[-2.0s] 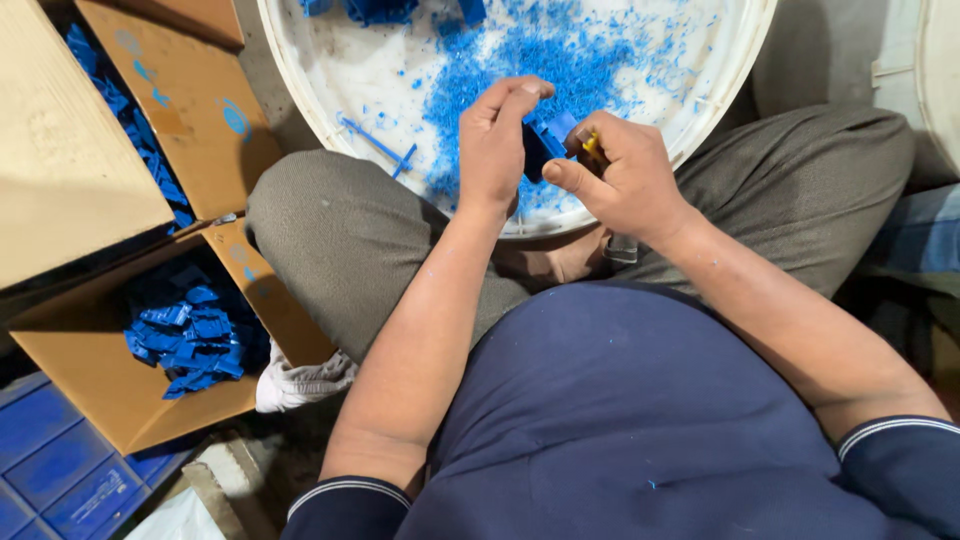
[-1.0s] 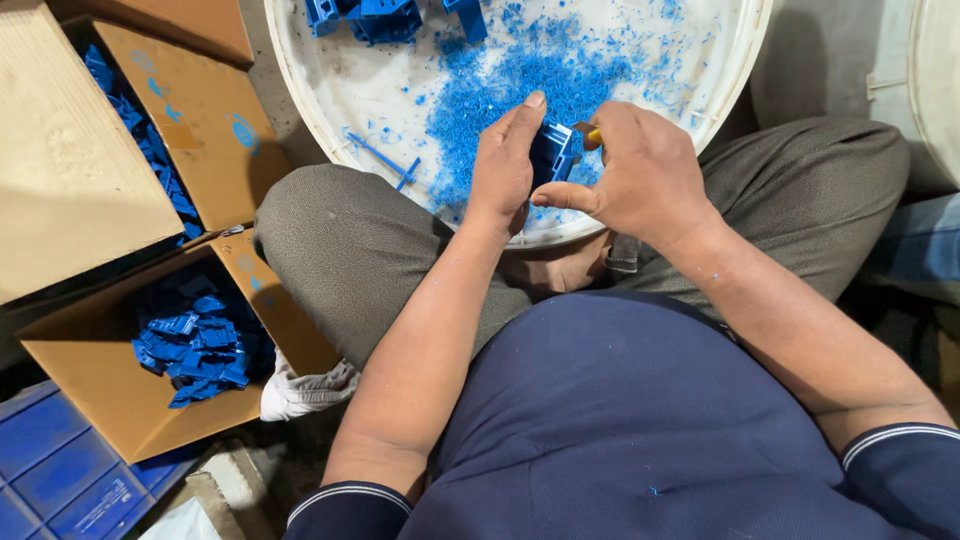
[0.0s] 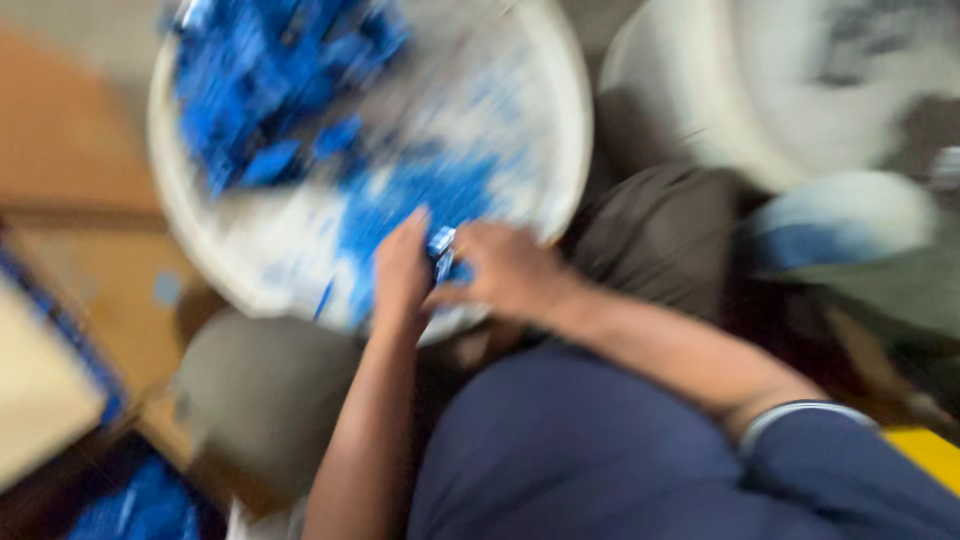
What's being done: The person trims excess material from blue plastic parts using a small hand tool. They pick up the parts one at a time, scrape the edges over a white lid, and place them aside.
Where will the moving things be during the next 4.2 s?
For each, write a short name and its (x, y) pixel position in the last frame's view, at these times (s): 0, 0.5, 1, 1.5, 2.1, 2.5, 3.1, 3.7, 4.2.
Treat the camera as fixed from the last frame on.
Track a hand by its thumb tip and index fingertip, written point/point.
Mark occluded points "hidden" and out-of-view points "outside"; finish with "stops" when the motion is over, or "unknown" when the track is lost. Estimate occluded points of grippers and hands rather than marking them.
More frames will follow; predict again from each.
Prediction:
blue plastic part: (441, 255) (434, 258) (431, 234) (434, 226) (436, 227) (429, 246) (435, 248) (436, 250) (431, 262)
yellow-handled knife: (463, 238) (462, 247) (477, 245) (468, 228) (470, 240) (446, 252) hidden hidden hidden
left hand: (421, 219)/(424, 212) (420, 205)/(431, 219) (399, 199)/(423, 218) (426, 227)/(418, 225) (432, 221)/(422, 223) (387, 201)/(408, 229) (408, 201)/(414, 232) (411, 203)/(418, 233) (410, 213)/(414, 241)
right hand: (433, 303)/(462, 256) (430, 292)/(460, 250) (441, 262)/(487, 254) (436, 258)/(479, 237) (440, 254)/(485, 252) (453, 246)/(450, 252) (439, 260)/(445, 252) (439, 265)/(446, 255) (432, 267)/(438, 256)

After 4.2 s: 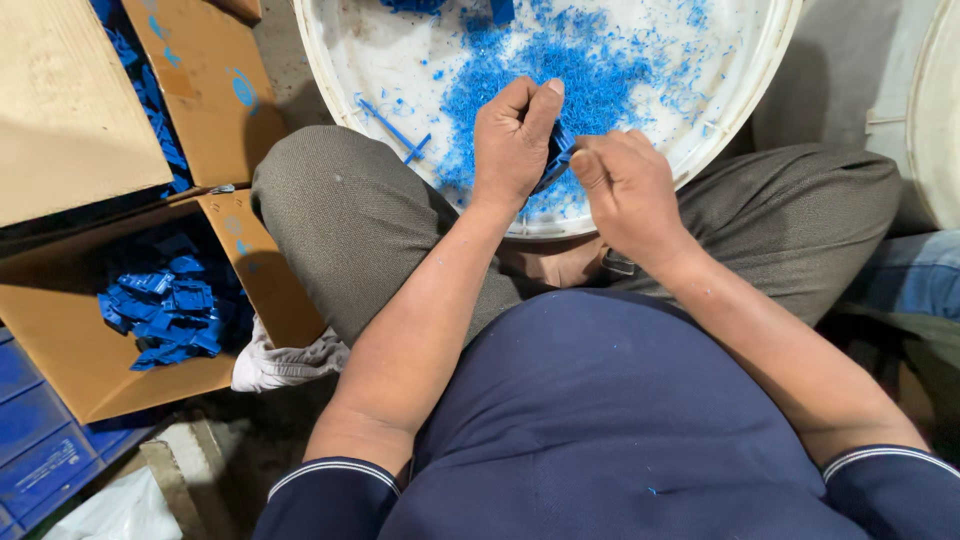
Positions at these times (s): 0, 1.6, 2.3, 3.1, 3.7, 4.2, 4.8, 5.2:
blue plastic part: (555, 153) (543, 128) (573, 130) (576, 127) (578, 125) (580, 121) stops
yellow-handled knife: hidden (631, 112) (609, 120) (610, 121) (606, 132) (609, 131) (609, 137) (609, 143)
left hand: (558, 84)/(545, 123) (538, 70)/(535, 92) (580, 68)/(568, 103) (584, 64)/(571, 98) (590, 55)/(574, 95) (590, 51)/(574, 90) stops
right hand: (570, 156)/(575, 147) (587, 160)/(605, 111) (559, 180)/(610, 122) (558, 178)/(607, 123) (553, 174)/(609, 132) (553, 170)/(608, 135) (554, 167)/(613, 141) (555, 167)/(620, 149)

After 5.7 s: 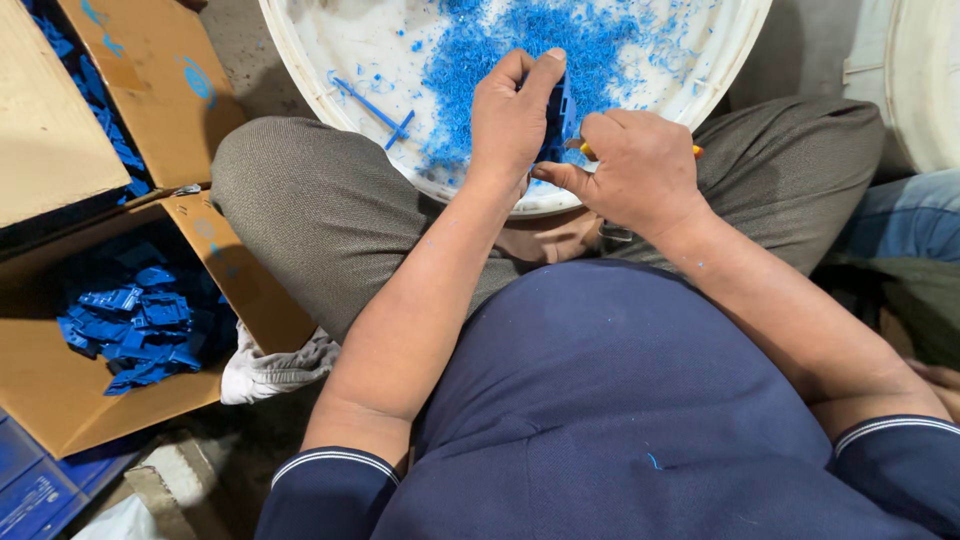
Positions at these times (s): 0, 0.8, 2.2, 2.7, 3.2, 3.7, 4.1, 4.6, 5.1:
yellow-handled knife: (586, 148) (599, 139) (608, 144) (594, 133) stops
left hand: (555, 53)/(543, 97) (520, 53)/(535, 78) (546, 54)/(540, 89) stops
right hand: (535, 176)/(601, 155) (553, 140)/(599, 155) (578, 164)/(599, 143) (543, 167)/(588, 134) (544, 163)/(589, 133) stops

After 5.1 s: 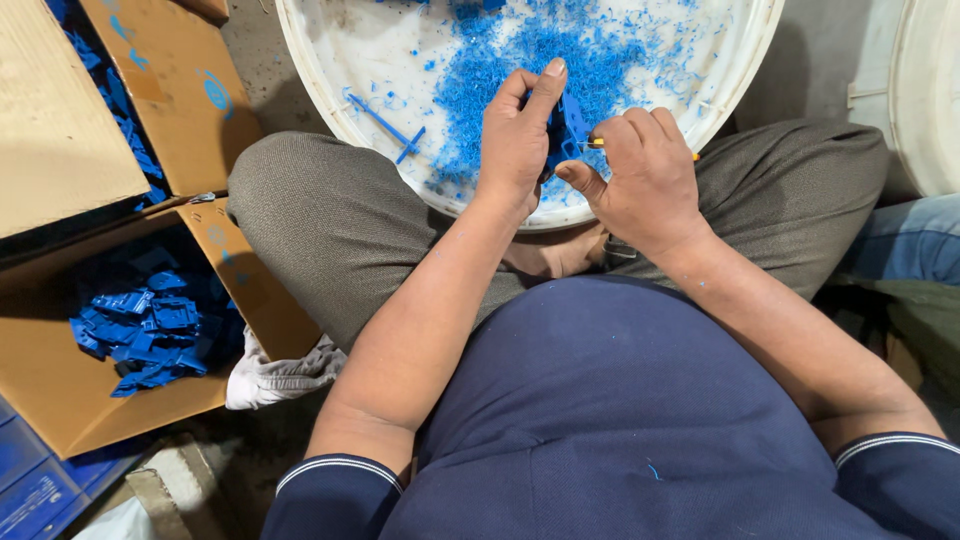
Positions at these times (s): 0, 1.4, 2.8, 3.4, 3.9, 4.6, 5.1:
blue plastic part: (566, 131) (562, 137) (581, 137) (568, 153) stops
yellow-handled knife: (597, 143) (601, 151) (632, 124) (611, 135) (609, 139) (606, 142) (605, 161)
left hand: (558, 67)/(553, 102) (535, 61)/(549, 80) (562, 88)/(558, 78) (558, 95)/(552, 105) stops
right hand: (552, 172)/(598, 139) (553, 188)/(598, 152) (595, 135)/(608, 133) (559, 204)/(607, 142) (557, 205)/(608, 144) (553, 202)/(607, 147) (557, 197)/(614, 170)

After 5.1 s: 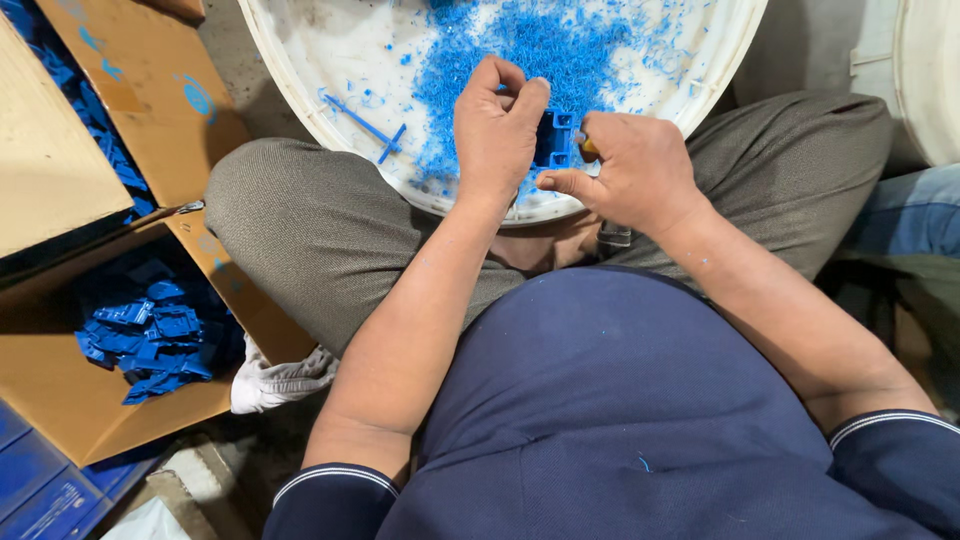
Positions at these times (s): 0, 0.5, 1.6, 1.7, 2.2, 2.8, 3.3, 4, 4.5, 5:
blue plastic part: (554, 139) (553, 138) (562, 121) (562, 121) (562, 124) (562, 129) (566, 110) (570, 109) (547, 130) (559, 90)
yellow-handled knife: (586, 145) (582, 162) (606, 116) (605, 117) (602, 122) (594, 137) (607, 107) (594, 135) (587, 112) (623, 111)
left hand: (540, 80)/(525, 96) (538, 81)/(523, 97) (541, 72)/(549, 98) (543, 72)/(549, 100) (549, 76)/(555, 106) (554, 79)/(553, 109) (531, 67)/(542, 96) (544, 70)/(546, 101) (535, 85)/(531, 114) (555, 76)/(544, 82)
right hand: (538, 187)/(597, 155) (535, 186)/(599, 170) (551, 158)/(601, 126) (551, 159)/(601, 128) (548, 159)/(600, 127) (550, 158)/(599, 145) (553, 146)/(606, 119) (556, 145)/(605, 143) (555, 128)/(570, 107) (561, 148)/(608, 113)

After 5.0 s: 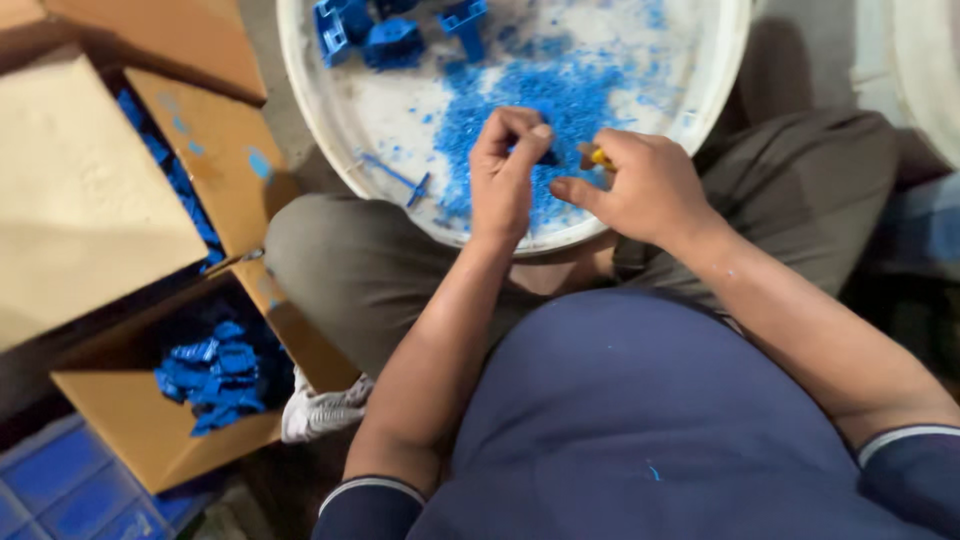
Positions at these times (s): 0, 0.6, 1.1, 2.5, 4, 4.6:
blue plastic part: (543, 145) (553, 148) (556, 158) (561, 178) (558, 170) (558, 170)
yellow-handled knife: (600, 158) (593, 168) (597, 165) (588, 169) (583, 177) (582, 181)
left hand: (538, 135)/(530, 140) (554, 156)/(539, 150) (553, 135)/(547, 139) (557, 124)/(557, 155) (552, 116)/(556, 146) (552, 113)/(554, 145)
right hand: (549, 193)/(589, 160) (549, 191)/(600, 174) (559, 185)/(601, 174) (545, 230)/(593, 173) (535, 221)/(589, 178) (535, 221)/(590, 184)

